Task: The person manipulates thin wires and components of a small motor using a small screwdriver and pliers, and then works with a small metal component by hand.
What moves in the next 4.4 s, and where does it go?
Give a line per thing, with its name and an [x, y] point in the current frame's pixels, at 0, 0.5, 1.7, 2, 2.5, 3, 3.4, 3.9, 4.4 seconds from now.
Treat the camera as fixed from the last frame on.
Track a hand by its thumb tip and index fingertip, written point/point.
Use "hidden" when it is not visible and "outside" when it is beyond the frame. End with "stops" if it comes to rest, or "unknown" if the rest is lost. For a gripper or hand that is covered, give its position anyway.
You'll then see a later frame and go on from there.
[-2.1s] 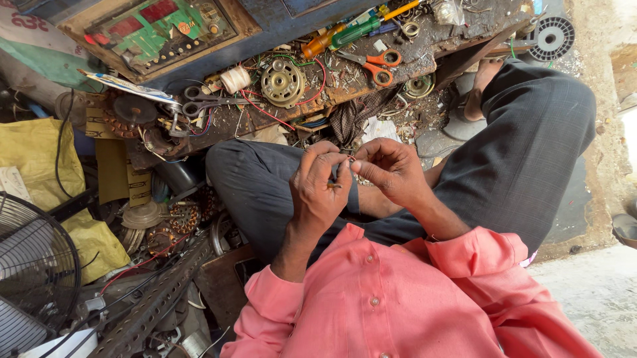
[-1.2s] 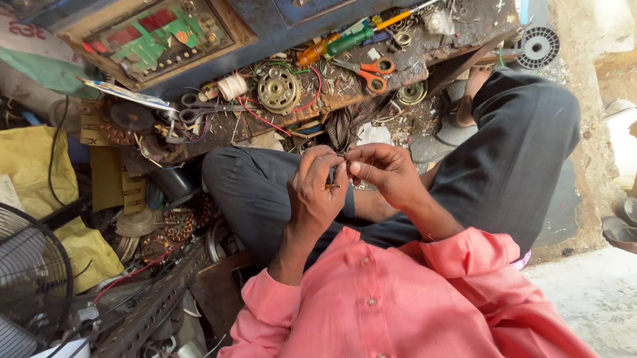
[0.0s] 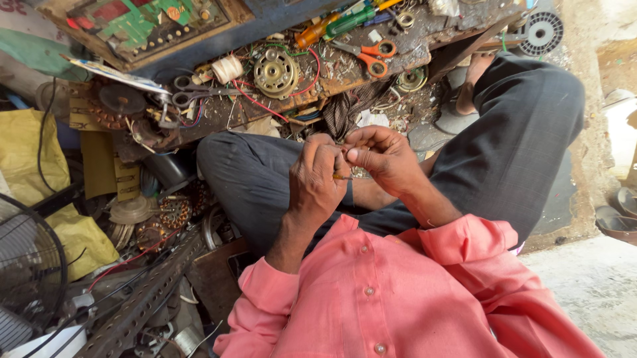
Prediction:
small yellow screwdriver: [339, 176] [332, 180] [331, 172] [338, 177] [330, 175] [321, 174] [315, 172] [312, 167] [309, 169]
left hand: [342, 152]/[336, 153] [341, 151]/[336, 150] [346, 149]/[342, 146] [348, 152]/[345, 145] [333, 155]/[332, 136] [343, 161]/[343, 152] [340, 153]/[339, 148] [336, 151]/[332, 149] [337, 154]/[336, 144]
right hand: [355, 154]/[351, 138] [357, 151]/[352, 139] [363, 152]/[361, 141] [361, 154]/[359, 143] [366, 147]/[364, 137] [363, 149]/[360, 143] [360, 151]/[354, 143] [360, 147]/[351, 142] [357, 147]/[350, 144]

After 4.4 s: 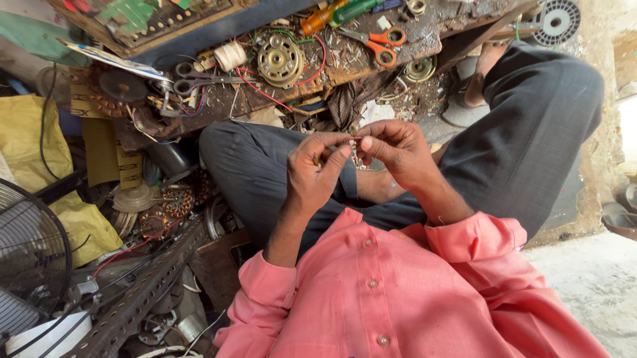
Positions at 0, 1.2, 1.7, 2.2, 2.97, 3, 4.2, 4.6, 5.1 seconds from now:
small yellow screwdriver: [317, 160] hidden hidden hidden hidden hidden [310, 148] [326, 154] [338, 153]
small loop of thin wire: [355, 142] [356, 142] [357, 138] [353, 141] hidden hidden [353, 138] [369, 129] [369, 137]
left hand: [346, 145]/[344, 135] [348, 145]/[347, 140] [348, 143]/[346, 135] [343, 143]/[348, 129] [348, 139]/[351, 134] [347, 138]/[351, 132] [347, 140]/[336, 118] [333, 154]/[331, 123] [343, 161]/[341, 143]

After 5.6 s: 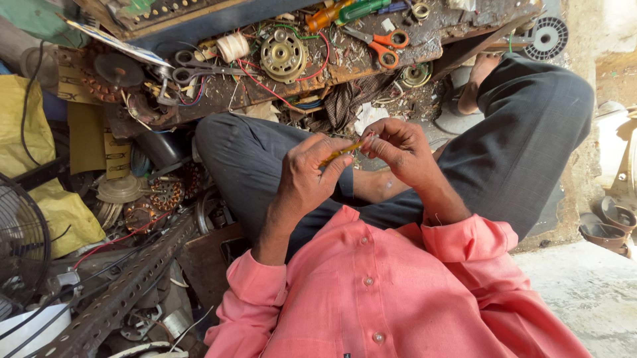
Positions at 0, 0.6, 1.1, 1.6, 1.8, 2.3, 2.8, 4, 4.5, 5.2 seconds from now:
small yellow screwdriver: [341, 152] [348, 148] [349, 148] [361, 139] [349, 139] [344, 143] [346, 143] [345, 132] [362, 137] [343, 137]
small loop of thin wire: [367, 140] [367, 142] [369, 133] [371, 124] [381, 117] [369, 138] [371, 135] [371, 128] [373, 134] [370, 137]
left hand: [348, 157]/[347, 142] [346, 154]/[346, 141] [349, 152]/[350, 140] [360, 152]/[360, 133] [346, 146]/[345, 136] [365, 136]/[361, 131] [369, 138]/[360, 139] [362, 129]/[361, 128] [363, 133]/[364, 126] [361, 134]/[359, 129]
right hand: [369, 142]/[366, 140] [365, 146]/[365, 142] [383, 137]/[378, 125] [378, 135]/[380, 118] [387, 125]/[389, 112] [375, 146]/[370, 133] [373, 142]/[370, 136] [379, 134]/[372, 133] stops

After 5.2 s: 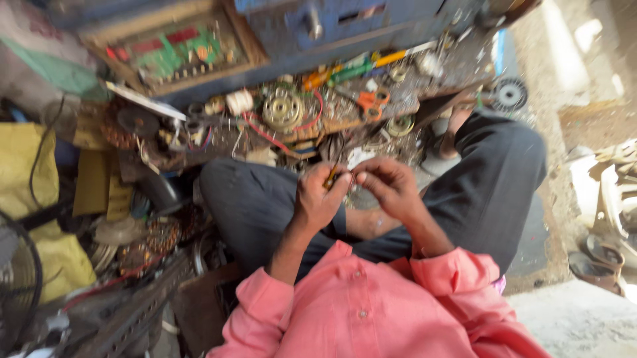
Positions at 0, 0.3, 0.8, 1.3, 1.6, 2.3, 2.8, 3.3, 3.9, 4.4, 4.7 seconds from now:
small yellow screwdriver: [329, 178] [337, 177] [343, 171] [338, 180] [333, 171] [320, 172] [335, 187] hidden hidden [283, 202] [329, 208]
brass motor housing: [284, 107] [284, 107] [284, 107] [284, 107] [284, 107] [284, 107] [284, 107] [284, 107] [291, 128] [355, 189] [358, 184]
left hand: [345, 175]/[343, 171] [350, 176]/[346, 173] [352, 168]/[349, 164] [354, 176]/[356, 172] [348, 176]/[349, 175] [341, 176]/[342, 169] [349, 192]/[342, 190] [295, 142]/[280, 131] [311, 150]/[254, 104] [308, 196]/[289, 161] [318, 227]/[316, 211]
right hand: [361, 178]/[357, 173] [362, 176]/[357, 175] [353, 173]/[350, 172] [356, 180]/[360, 185] [357, 185]/[363, 190] [359, 171]/[356, 173] [371, 168]/[369, 169] [381, 152]/[375, 154] [373, 165]/[354, 161] [390, 157]/[326, 167] [386, 164]/[330, 164]

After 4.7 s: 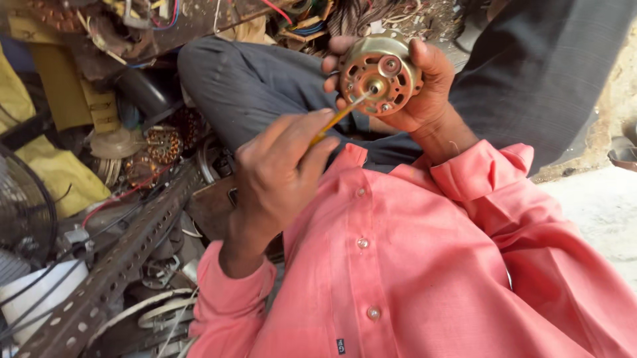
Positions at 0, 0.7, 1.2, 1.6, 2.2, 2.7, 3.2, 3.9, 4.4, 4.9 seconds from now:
small yellow screwdriver: [338, 116] [346, 94] [351, 77] [350, 124] [369, 116] [366, 108] [327, 104] [334, 93] [329, 94] [335, 75]
brass motor housing: [378, 78] [367, 81] [372, 81] [397, 61] [392, 66] [383, 63] [393, 68] [381, 75] stops
left hand: [325, 143]/[320, 121] [341, 117]/[333, 95] [329, 103]/[326, 94] [348, 136]/[341, 116] [362, 134]/[358, 117] [354, 136]/[354, 115] [322, 118]/[316, 99] [326, 125]/[327, 107] [324, 116]/[317, 104] [370, 122]/[332, 57]
right hand: [423, 41]/[338, 51] [382, 69]/[333, 51] [390, 51]/[339, 49] [456, 15]/[363, 29] [444, 30]/[359, 33] [415, 37]/[358, 25] [438, 33]/[360, 37] [408, 55]/[351, 40] [391, 58]/[347, 45] [431, 24]/[355, 36]

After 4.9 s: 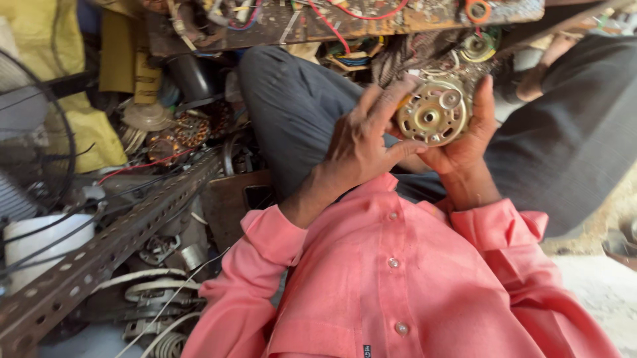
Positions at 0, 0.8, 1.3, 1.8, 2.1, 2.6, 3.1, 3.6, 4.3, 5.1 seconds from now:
small yellow screwdriver: [403, 101] [348, 172] hidden hidden hidden hidden [362, 102] [390, 119] [380, 128] [352, 115]
brass motor housing: [433, 110] [328, 96] [346, 123] [349, 128] [345, 134] [366, 139] [383, 111] [399, 88] [393, 103] [392, 91]
left hand: [423, 151]/[407, 85] [273, 107]/[357, 75] [290, 160]/[348, 83] [299, 166]/[344, 90] [289, 164]/[339, 95] [325, 172]/[367, 89] [401, 142]/[371, 76] [374, 140]/[380, 114] [360, 145]/[379, 123] [342, 123]/[339, 116]
right hand: [497, 80]/[424, 74] [430, 93]/[406, 94] [425, 94]/[408, 93] [419, 94]/[402, 93] [418, 96]/[402, 93] [422, 99]/[407, 94] [410, 129]/[399, 121] [432, 104]/[418, 103] [422, 115]/[410, 115] [396, 112]/[388, 107]

